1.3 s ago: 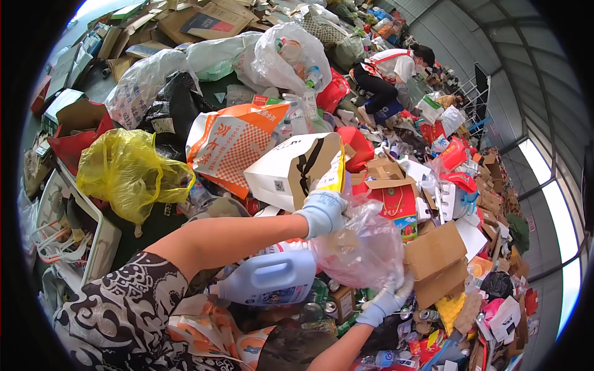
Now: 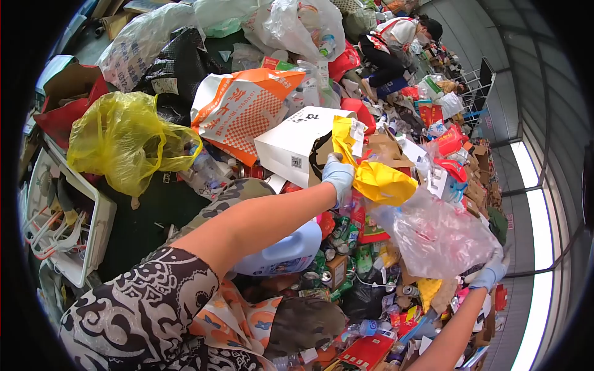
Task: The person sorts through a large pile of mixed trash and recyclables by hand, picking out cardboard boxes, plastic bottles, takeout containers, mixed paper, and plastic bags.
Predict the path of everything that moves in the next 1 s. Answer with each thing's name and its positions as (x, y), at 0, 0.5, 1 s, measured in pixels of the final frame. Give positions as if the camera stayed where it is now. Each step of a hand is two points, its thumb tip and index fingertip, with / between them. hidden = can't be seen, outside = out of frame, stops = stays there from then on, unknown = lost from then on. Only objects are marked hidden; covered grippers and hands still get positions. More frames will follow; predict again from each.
translucent pinkish plastic bag: (438, 237) (459, 246) (507, 263)
yellow printed plastic mailer: (373, 176) (386, 207) (391, 195)
left hand: (349, 168)/(343, 157) (360, 183)/(363, 178) (344, 184)/(341, 168)
right hand: (494, 249)/(502, 246) (518, 250)/(526, 245) unknown

